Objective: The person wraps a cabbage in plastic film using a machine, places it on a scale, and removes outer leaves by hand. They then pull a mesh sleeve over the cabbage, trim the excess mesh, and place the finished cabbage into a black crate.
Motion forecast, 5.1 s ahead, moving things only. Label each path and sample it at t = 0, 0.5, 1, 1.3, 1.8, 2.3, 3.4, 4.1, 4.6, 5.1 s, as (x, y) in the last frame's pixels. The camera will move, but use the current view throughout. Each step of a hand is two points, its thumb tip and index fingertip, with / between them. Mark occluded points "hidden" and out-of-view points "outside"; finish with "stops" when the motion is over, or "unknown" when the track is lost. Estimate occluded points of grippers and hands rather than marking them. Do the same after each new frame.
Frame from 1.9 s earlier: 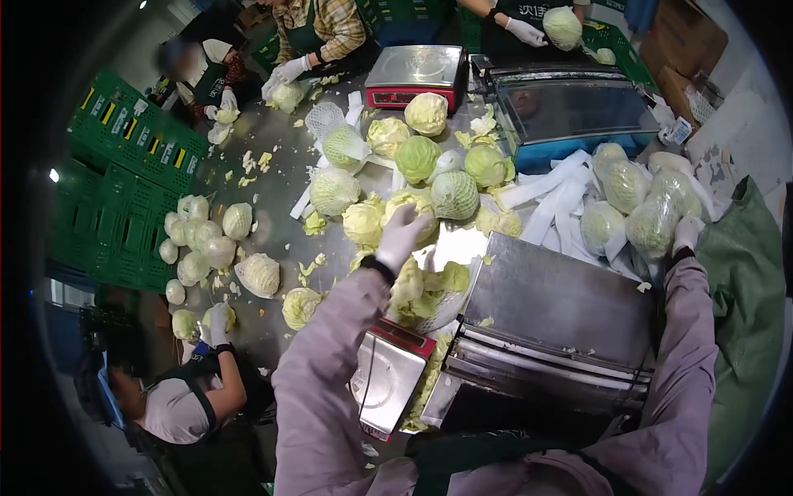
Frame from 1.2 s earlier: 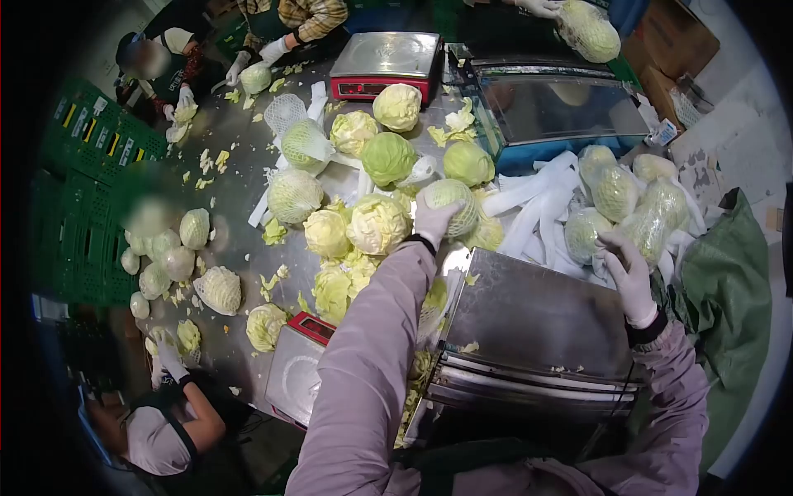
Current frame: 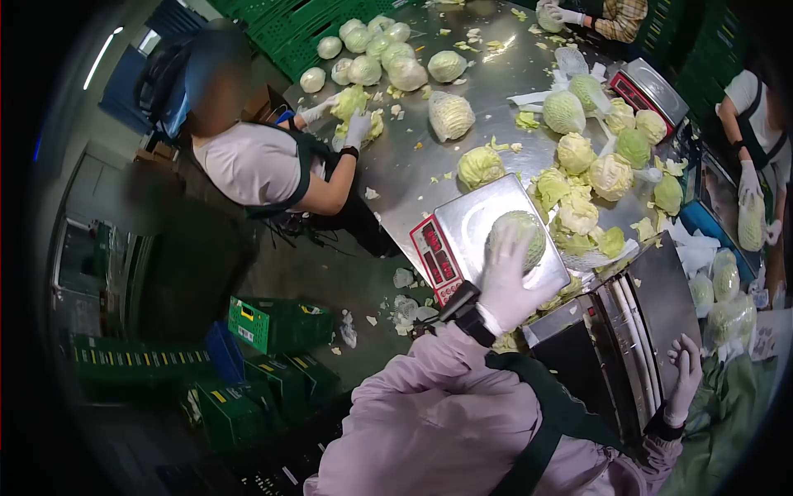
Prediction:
green cabbage in foam net: (517, 241) (529, 238) (532, 253) (530, 265) stops
pale yellow cabbage: (575, 153) (575, 153) (575, 153) (575, 153) (574, 155) (553, 160) (477, 213) (488, 219) (420, 285) (542, 350)
large pale cabbage: (610, 176) (610, 176) (610, 176) (610, 174) (604, 205) stops
white foam mesh sleeve: hidden hidden hidden hidden hidden (677, 243) (521, 366) (486, 227) (412, 305) (541, 364)
left hand: (553, 282)/(527, 226) (540, 255)/(523, 201) (543, 272)/(540, 224) (558, 234)/(567, 194) (587, 154)/(561, 149) (548, 169)/(539, 146) (522, 306)/(526, 309) (472, 234)/(477, 231) (399, 262)/(455, 260) (518, 292)/(540, 301)
right hand: (686, 351)/(683, 337) (665, 355)/(661, 343) (672, 238)/(666, 235) (620, 167)/(623, 155) (659, 210)/(656, 206) (672, 233)/(673, 234) (572, 290)/(566, 276) (508, 194)/(514, 180) (456, 295)/(463, 292) (597, 322)/(554, 305)

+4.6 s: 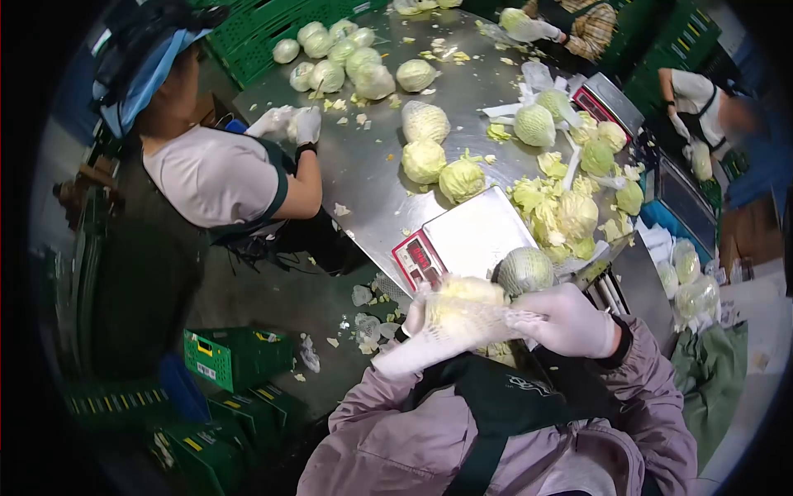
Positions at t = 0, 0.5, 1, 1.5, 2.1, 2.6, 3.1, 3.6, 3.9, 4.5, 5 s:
green cabbage in foam net: (525, 273) (525, 273) (540, 279) (691, 260) (676, 300) (677, 302) (684, 297) (677, 299) (676, 295) (679, 285) (678, 300)
pale yellow cabbage: (466, 310) (590, 348) (676, 338) (654, 316) (652, 323) stops
white foam mesh sleeve: (452, 331) (586, 360) (669, 347) (651, 326) (655, 334) stops
left hand: (420, 287)/(477, 278) (586, 302)/(595, 306) (548, 262)/(547, 254) (695, 231)/(696, 244) (681, 279)/(678, 282) (684, 281)/(680, 276) (679, 287)/(679, 272) (684, 279)/(677, 274) (684, 262)/(672, 260) (673, 278)/(676, 269) (675, 283)/(679, 280)
right hand: (518, 314)/(515, 310) (612, 316)/(574, 308) (693, 352)/(676, 330) (670, 318)/(656, 317) (686, 315)/(691, 305) (690, 311)/(689, 307) (697, 307)/(693, 303) (687, 312)/(679, 318) (687, 332)/(683, 332) (686, 298)/(699, 283) (686, 314)/(693, 306)

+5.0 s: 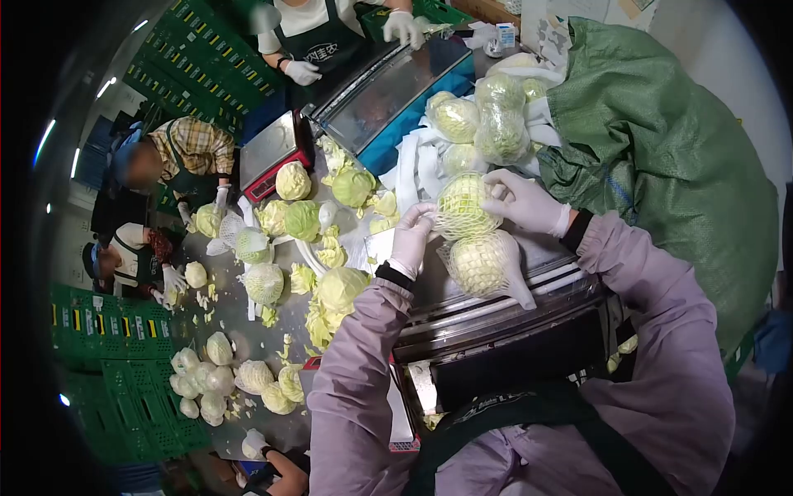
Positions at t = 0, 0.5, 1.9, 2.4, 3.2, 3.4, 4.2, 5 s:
left hand: (434, 220)/(435, 205) (446, 230)/(441, 224) (422, 236)/(421, 231) (428, 211)/(428, 197) (419, 228)/(422, 236) (402, 235)/(405, 246) (420, 193)/(427, 184) (425, 335)/(454, 325)
right hand: (489, 212)/(486, 181) (478, 204)/(483, 186) (477, 205)/(480, 185) (475, 207)/(480, 186) (473, 206)/(476, 185) (473, 206)/(477, 185) (505, 192)/(498, 185) (579, 288)/(561, 293)

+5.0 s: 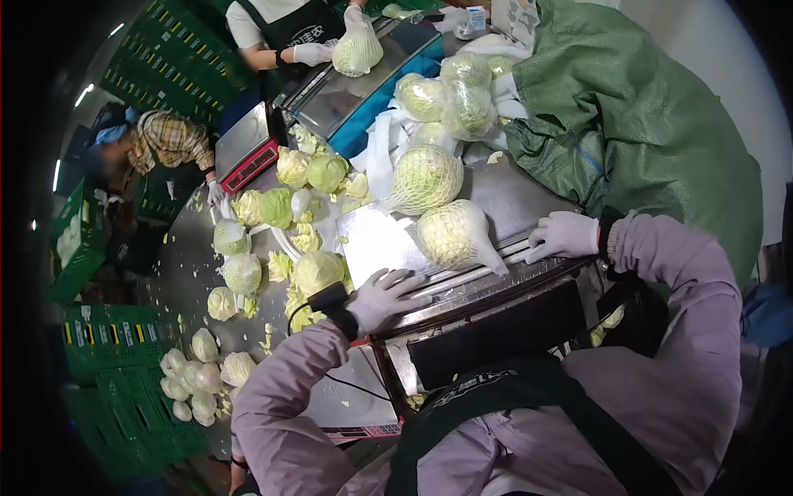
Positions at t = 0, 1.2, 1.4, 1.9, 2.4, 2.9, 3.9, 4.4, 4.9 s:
green cabbage in foam net: (426, 177) (414, 189) (419, 208) (432, 222) (441, 218) (457, 271) (459, 403) (490, 355) (505, 425)
pale yellow cabbage: (452, 234) (451, 235) (461, 231) (416, 171) (421, 167) (441, 244) (482, 417) (507, 381) (530, 411)
white foam mesh sleeve: (468, 237) (457, 237) (470, 232) (414, 175) (420, 169) (442, 247) (485, 425) (512, 382) (535, 413)
clear plastic film sheet: (477, 280) (441, 211) (447, 219) (429, 195) (435, 191) (467, 261) (494, 384) (501, 365) (545, 404)
left hand: (399, 310)/(426, 298) (438, 266)/(410, 203) (446, 284)/(430, 220) (372, 181)/(373, 166) (425, 230)/(401, 173) (459, 306)/(422, 235) (391, 391)/(408, 399) (466, 386)/(471, 393) (496, 391)/(522, 384)
right hand: (552, 256)/(533, 261) (452, 213)/(440, 216) (478, 206)/(465, 220) (471, 170)/(462, 173) (454, 193)/(442, 152) (489, 268)/(458, 255) (600, 316)/(592, 327) (549, 355)/(549, 361) (627, 372)/(613, 388)

